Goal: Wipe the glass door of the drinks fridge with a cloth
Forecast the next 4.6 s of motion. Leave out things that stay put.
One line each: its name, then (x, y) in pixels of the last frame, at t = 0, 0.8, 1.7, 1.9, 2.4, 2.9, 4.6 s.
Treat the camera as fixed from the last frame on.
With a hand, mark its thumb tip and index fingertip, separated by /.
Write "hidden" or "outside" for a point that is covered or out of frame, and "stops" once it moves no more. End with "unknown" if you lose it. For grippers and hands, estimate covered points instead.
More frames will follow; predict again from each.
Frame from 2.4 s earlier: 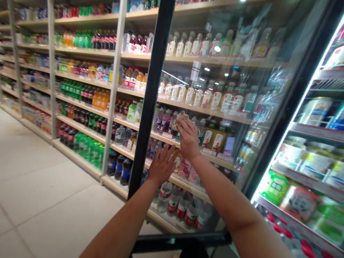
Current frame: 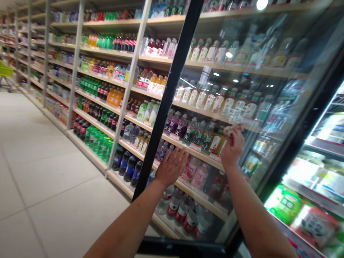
crumpled off-white cloth: (232, 130) (211, 123) (221, 111) (224, 107) (250, 90) (260, 107) (265, 157)
right hand: (231, 138)/(229, 131) (207, 133)/(207, 124) unknown

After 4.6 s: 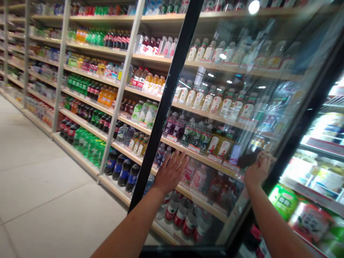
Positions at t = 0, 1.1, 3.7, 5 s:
crumpled off-white cloth: (264, 158) (203, 159) hidden (210, 153)
right hand: (257, 161)/(262, 152) (204, 169)/(197, 161) unknown

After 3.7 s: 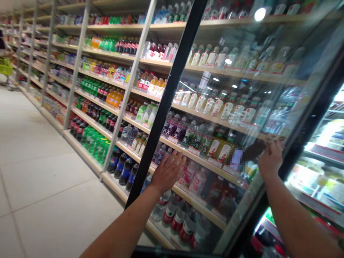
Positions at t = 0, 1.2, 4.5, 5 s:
crumpled off-white cloth: hidden (208, 155) (242, 110) (219, 129)

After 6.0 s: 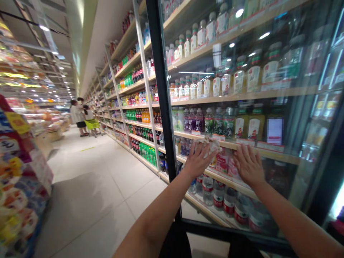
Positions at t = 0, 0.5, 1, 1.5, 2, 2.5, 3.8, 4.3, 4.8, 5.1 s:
crumpled off-white cloth: (210, 147) (215, 152) (208, 149) (198, 142) (195, 137) (190, 129) (217, 153) (227, 152) (217, 155) (197, 133)
left hand: (210, 160)/(217, 152) (210, 158)/(222, 153) (208, 155)/(217, 148) (203, 150)/(208, 147) (198, 145)/(204, 137) (194, 137)/(197, 127) (219, 160)/(225, 155) (231, 159)/(235, 153) (220, 159)/(223, 157) (198, 140)/(203, 134)

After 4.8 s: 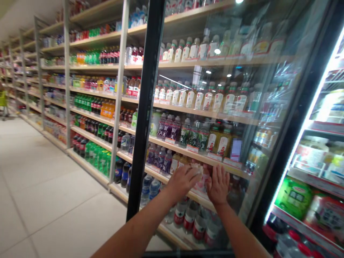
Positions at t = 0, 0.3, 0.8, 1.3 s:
crumpled off-white cloth: (195, 171) (179, 145) (173, 157) (172, 167)
left hand: (198, 176)/(201, 173) (179, 153)/(185, 147) (172, 163)/(178, 157) (170, 174)/(177, 168)

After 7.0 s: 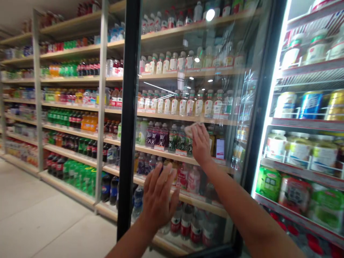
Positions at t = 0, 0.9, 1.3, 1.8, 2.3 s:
crumpled off-white cloth: (194, 131) (187, 136) (185, 145) (177, 136) (204, 134)
left hand: (177, 183)/(175, 168) (171, 160)/(167, 146) stops
right hand: (194, 141)/(192, 129) (186, 147)/(183, 133) (189, 154)/(182, 142) (178, 148)/(171, 138) (201, 145)/(196, 132)

